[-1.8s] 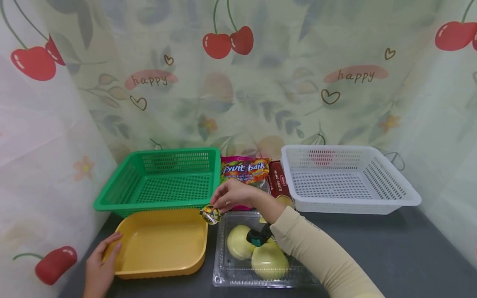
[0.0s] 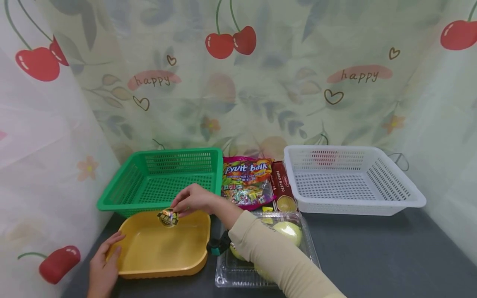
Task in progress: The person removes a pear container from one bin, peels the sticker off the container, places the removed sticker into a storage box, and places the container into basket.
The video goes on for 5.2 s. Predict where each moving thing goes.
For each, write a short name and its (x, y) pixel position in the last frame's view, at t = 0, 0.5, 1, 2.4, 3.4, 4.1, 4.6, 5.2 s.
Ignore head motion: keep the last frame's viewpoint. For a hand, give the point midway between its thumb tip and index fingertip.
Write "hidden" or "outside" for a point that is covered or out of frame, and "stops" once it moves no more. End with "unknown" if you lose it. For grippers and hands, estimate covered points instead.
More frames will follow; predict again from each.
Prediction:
small sticker with black-and-yellow print and white back: (168, 218) (156, 230) (153, 232) (151, 236) (171, 261) stops
right hand: (176, 206) (165, 218) (162, 221) (160, 222) (160, 223) (171, 213) (178, 206) (196, 198)

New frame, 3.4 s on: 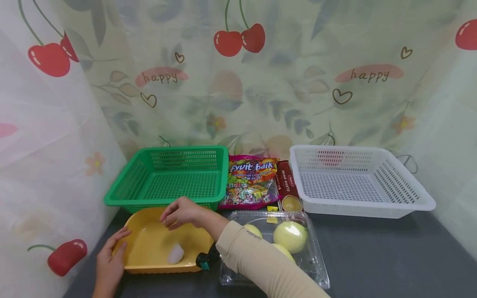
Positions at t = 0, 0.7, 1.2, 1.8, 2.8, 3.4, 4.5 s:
left hand: (132, 230) (132, 230) (132, 228) (131, 224) (145, 222) (169, 222) (199, 236)
right hand: (165, 219) (176, 210) (184, 203) (202, 196) (241, 195) (259, 201) (292, 219)

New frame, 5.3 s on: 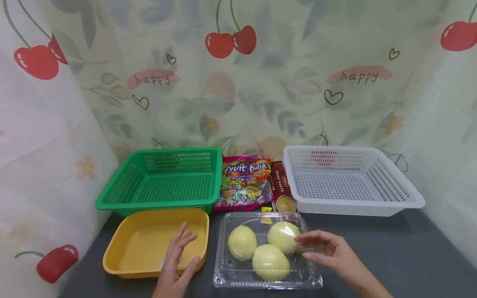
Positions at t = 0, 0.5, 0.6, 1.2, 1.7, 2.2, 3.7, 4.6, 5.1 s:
clear plastic container of three pears: (266, 250) (266, 250) (266, 250) (266, 250) (266, 249) (265, 249) (261, 246) (253, 227) (243, 213)
left hand: (200, 241) (211, 245) (213, 245) (222, 251) (227, 252) (234, 260) (227, 253) (216, 237) (205, 225)
right hand: (299, 241) (305, 246) (305, 246) (301, 251) (298, 257) (297, 261) (299, 252) (294, 238) (283, 225)

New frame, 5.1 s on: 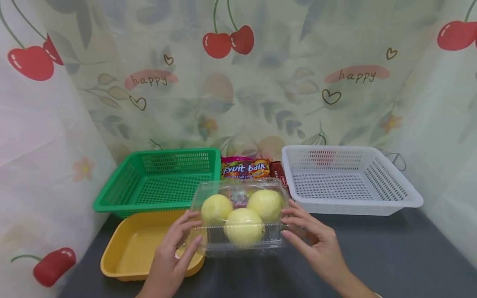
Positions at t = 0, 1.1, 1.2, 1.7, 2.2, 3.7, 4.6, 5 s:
clear plastic container of three pears: (241, 214) (208, 189) (205, 189) (190, 180) (180, 176) (174, 183) stops
left hand: (204, 227) (174, 197) (171, 195) (159, 183) (150, 175) (154, 172) (153, 176) (156, 179)
right hand: (282, 226) (242, 191) (239, 189) (220, 177) (208, 170) (197, 171) (195, 177) (197, 178)

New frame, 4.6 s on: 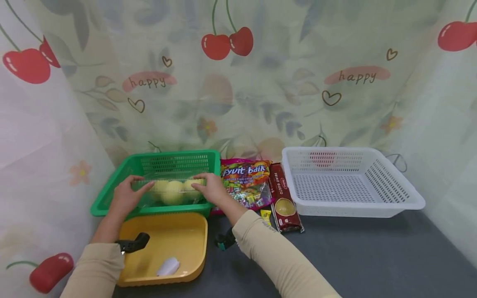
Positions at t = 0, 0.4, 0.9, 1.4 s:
left hand: (152, 179) (155, 182) (155, 183) (156, 189)
right hand: (194, 179) (196, 181) (193, 186) (195, 192)

